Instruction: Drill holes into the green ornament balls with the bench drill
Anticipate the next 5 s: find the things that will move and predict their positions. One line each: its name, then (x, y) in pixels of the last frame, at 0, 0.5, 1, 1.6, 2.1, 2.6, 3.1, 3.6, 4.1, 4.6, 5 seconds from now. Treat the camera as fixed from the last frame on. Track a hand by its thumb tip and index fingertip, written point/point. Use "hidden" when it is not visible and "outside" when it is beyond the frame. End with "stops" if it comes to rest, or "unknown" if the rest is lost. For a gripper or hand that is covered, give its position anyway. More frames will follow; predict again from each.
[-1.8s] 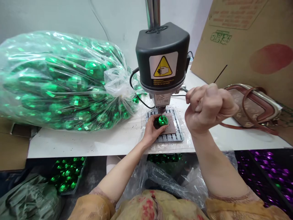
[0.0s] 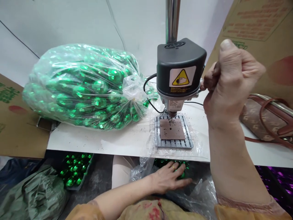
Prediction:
drill press feed lever: (206, 82) (206, 82) (207, 82) (207, 83) (208, 82) (209, 83) (205, 99) (203, 100) (202, 102) (206, 94) (206, 88)
green ornament ball: hidden hidden hidden (163, 124) (167, 123) (172, 125) (172, 126) (172, 125) (172, 126) (172, 125) (185, 159)
right hand: (224, 40)/(221, 75) (224, 40)/(220, 75) (227, 37)/(218, 74) (232, 32)/(220, 73) (226, 34)/(219, 74) (231, 35)/(221, 76) (228, 80)/(221, 109) (223, 95)/(221, 118) (215, 106)/(216, 123) (227, 68)/(217, 100) (228, 52)/(222, 84)

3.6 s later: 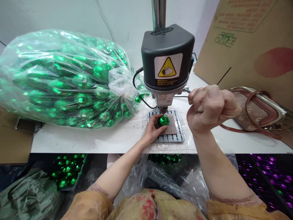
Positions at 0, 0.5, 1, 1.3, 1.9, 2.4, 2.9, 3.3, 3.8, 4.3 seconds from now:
drill press feed lever: (191, 94) (191, 96) (194, 87) (195, 80) (194, 82) (195, 82) (196, 83) (197, 84) (196, 86) (193, 94)
green ornament ball: (164, 121) (164, 121) (164, 121) (177, 153) hidden hidden hidden hidden hidden hidden
green ornament ball: hidden hidden hidden hidden hidden (140, 102) (155, 116) (160, 119) (163, 121) (164, 121)
left hand: (168, 125)/(162, 116) (168, 125)/(162, 116) (168, 125)/(161, 116) (177, 162)/(185, 158) unknown
right hand: (211, 88)/(209, 112) (203, 100)/(205, 117) (215, 57)/(206, 94) (217, 38)/(210, 76) (220, 38)/(208, 78) (222, 39)/(207, 79) (224, 40)/(206, 79) (225, 39)/(211, 80) (223, 46)/(209, 84) (212, 84)/(211, 108)

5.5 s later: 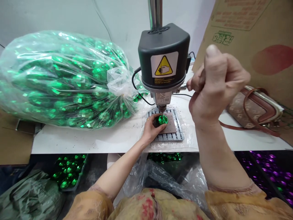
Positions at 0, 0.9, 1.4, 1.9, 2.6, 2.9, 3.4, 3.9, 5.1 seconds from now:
drill press feed lever: (191, 85) (190, 83) (192, 84) (192, 84) (193, 85) (193, 85) (193, 77) (192, 88) (189, 96)
green ornament ball: hidden hidden (142, 110) (151, 117) (160, 117) (159, 117) (161, 119) (164, 120) (164, 121)
left hand: (166, 123)/(160, 115) (144, 94)/(145, 94) (144, 114)/(144, 107) (151, 115)/(148, 112) (163, 121)/(157, 113) (161, 119)/(156, 113) (164, 123)/(159, 114) (167, 125)/(161, 115) (167, 126)/(161, 115)
right hand: (211, 53)/(201, 86) (215, 46)/(205, 83) (219, 48)/(205, 83) (219, 47)/(204, 84) (221, 49)/(203, 84) (220, 50)/(204, 85) (214, 25)/(207, 72) (214, 62)/(205, 94) (199, 101)/(203, 116)

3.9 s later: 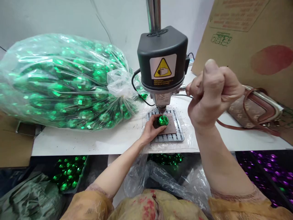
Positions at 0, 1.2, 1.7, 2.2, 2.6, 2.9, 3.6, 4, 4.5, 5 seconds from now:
drill press feed lever: (190, 89) (188, 97) (189, 84) (189, 85) (190, 83) (191, 84) (193, 86) (193, 86) (190, 92) (188, 95)
green ornament ball: (163, 121) (164, 121) (168, 138) hidden hidden hidden hidden hidden hidden hidden
green ornament ball: hidden hidden hidden hidden hidden (140, 103) (158, 119) (162, 121) stops
left hand: (167, 126)/(161, 116) (167, 126)/(161, 116) (174, 143)/(169, 133) (151, 119)/(153, 117) (152, 92)/(148, 95) (147, 106)/(145, 101) (163, 122)/(157, 114) (167, 125)/(161, 115) stops
right hand: (211, 64)/(203, 95) (198, 102)/(202, 117) (207, 44)/(206, 78) (211, 48)/(204, 82) (211, 49)/(202, 85) (215, 48)/(203, 85) (211, 53)/(202, 84) (212, 53)/(203, 87) (209, 82)/(205, 106) (202, 95)/(203, 114)

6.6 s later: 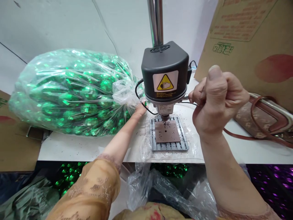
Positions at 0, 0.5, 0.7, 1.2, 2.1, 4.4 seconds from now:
drill press feed lever: (193, 97) (194, 98) (195, 99) (195, 100) (192, 105) (193, 94)
green ornament ball: hidden (157, 125) (161, 125) (167, 128) (167, 129) hidden
left hand: (150, 104)/(148, 103) (157, 126)/(155, 118) (163, 127)/(160, 118) (171, 133)/(165, 122) (171, 134)/(165, 122) unknown
right hand: (214, 70)/(207, 99) (216, 70)/(208, 99) (216, 71)/(207, 99) (216, 73)/(208, 101) (207, 103)/(209, 124) (214, 60)/(207, 93)

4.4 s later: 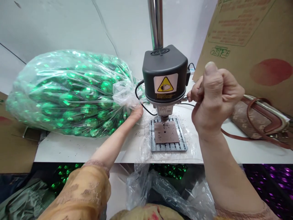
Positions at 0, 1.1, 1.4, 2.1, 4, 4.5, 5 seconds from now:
drill press feed lever: (192, 96) (193, 98) (193, 99) (191, 106) (192, 97) (194, 99) (195, 99)
right hand: (211, 64)/(205, 95) (215, 67)/(205, 94) (213, 72)/(205, 98) (207, 102)/(207, 123) (213, 67)/(205, 97) (212, 70)/(204, 98) (213, 71)/(204, 100)

